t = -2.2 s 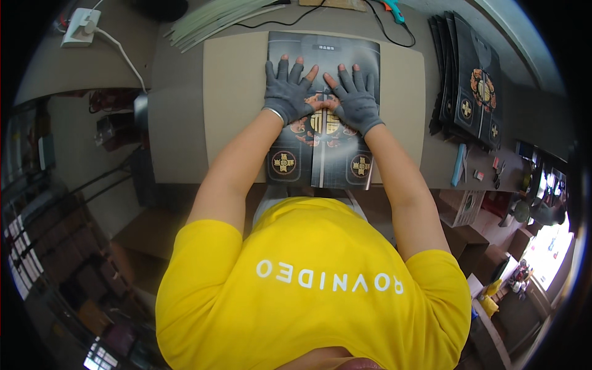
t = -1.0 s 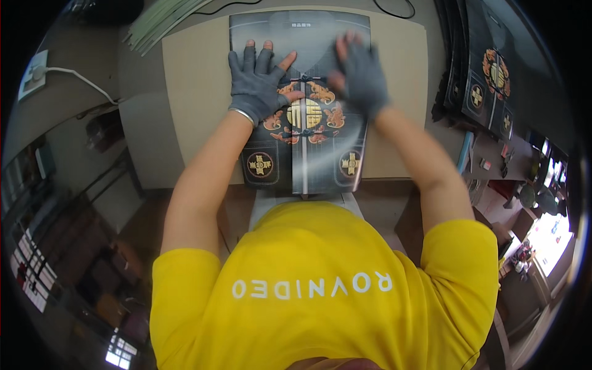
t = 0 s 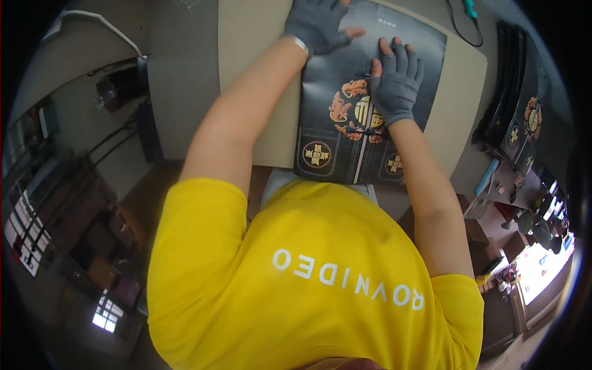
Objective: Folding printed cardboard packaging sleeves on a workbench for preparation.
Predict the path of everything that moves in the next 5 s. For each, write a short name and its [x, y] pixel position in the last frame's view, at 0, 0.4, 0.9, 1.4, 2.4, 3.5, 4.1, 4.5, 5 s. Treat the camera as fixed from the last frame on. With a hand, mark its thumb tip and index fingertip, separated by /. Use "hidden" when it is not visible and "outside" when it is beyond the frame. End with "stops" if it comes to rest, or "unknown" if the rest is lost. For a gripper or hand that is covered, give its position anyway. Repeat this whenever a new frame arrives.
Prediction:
black printed cardboard sleeve: [366, 92] [370, 100] [369, 95] [373, 92] [531, 118] stops
black printed cardboard sleeve: [356, 85] [356, 85] [356, 85] [356, 85] [356, 85] [361, 95] [388, 101] [370, 101] [369, 97]
left hand: [358, 35]/outside [358, 56]/[357, 13] [318, 183]/[325, 154] [317, 142]/[292, 100] [274, 116]/[245, 92] [242, 104]/[227, 66] [351, 103]/[350, 71] [348, 120]/[356, 68] unknown
right hand: [375, 60]/[382, 40] [379, 61]/[387, 41] [341, 137]/[357, 114] [395, 164]/[407, 158] [511, 164]/[515, 158] [463, 167]/[466, 144] [496, 158]/[477, 139] [452, 139]/[455, 105] [417, 104]/[445, 80]

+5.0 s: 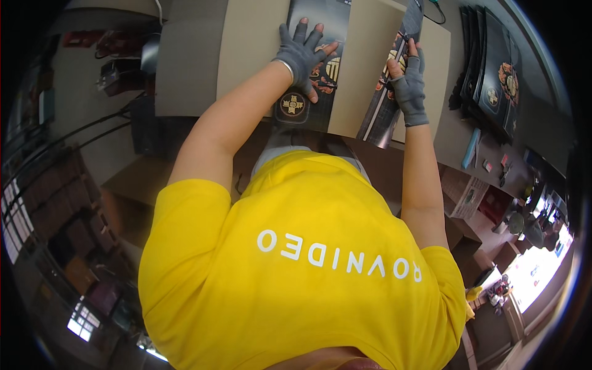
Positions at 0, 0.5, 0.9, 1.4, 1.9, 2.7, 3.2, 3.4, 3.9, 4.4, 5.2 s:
right hand: [387, 59]/[411, 41] [344, 68]/[357, 44] [346, 67]/[352, 44] [344, 70]/[351, 46] [342, 70]/[352, 46] [344, 52]/[355, 27] [342, 54]/[355, 28] [344, 53]/[356, 27] outside [353, 121]/[358, 115] [345, 48]/[352, 29]

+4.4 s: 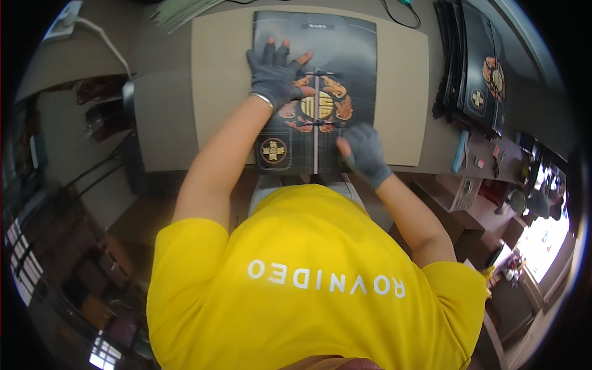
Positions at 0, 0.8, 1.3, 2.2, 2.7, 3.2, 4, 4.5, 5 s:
black printed cardboard sleeve: [316, 91] [317, 94] [314, 93] [488, 72] stops
black printed cardboard sleeve: [312, 85] [312, 85] [312, 85] [312, 85] [312, 85] [318, 84] [338, 90] [337, 89] [319, 89]
left hand: [312, 92]/[308, 53] [296, 16]/outside [283, 170]/[293, 146] [310, 130]/[311, 98] [215, 121]/[181, 111] [225, 117]/[188, 109] [272, 91]/[261, 69] [306, 109]/[302, 66] [289, 128]/[303, 67]
right hand: [338, 149]/[342, 141] [321, 74]/[326, 52] [323, 113]/[335, 89] [498, 154]/[496, 148] [463, 131]/[465, 125] [424, 135]/[423, 127] [433, 143]/[431, 122] [445, 109]/[429, 88] [328, 93]/[340, 62]

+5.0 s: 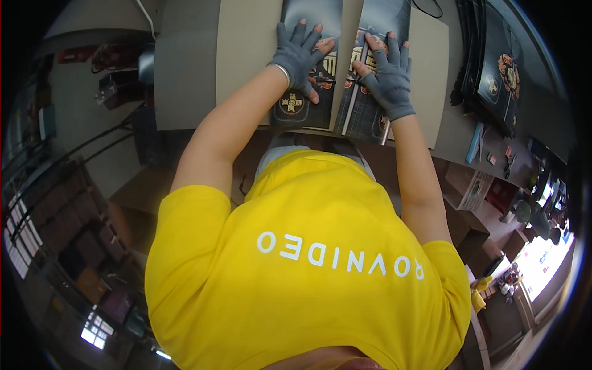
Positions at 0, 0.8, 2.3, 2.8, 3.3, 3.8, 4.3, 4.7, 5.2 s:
left hand: [312, 97]/[330, 41] [318, 102]/[326, 40] [333, 53]/[329, 28] [325, 50]/[324, 19] [330, 62]/[324, 18] [335, 60]/[323, 17] [336, 62]/[336, 24] [334, 71]/[336, 27] [331, 75]/[336, 29]
right hand: [354, 66]/[368, 37] [336, 70]/[343, 45] [339, 66]/[344, 42] [339, 71]/[343, 45] [338, 72]/[342, 47] [338, 71]/[342, 46] [338, 69]/[342, 43] [351, 51]/[368, 27] outside

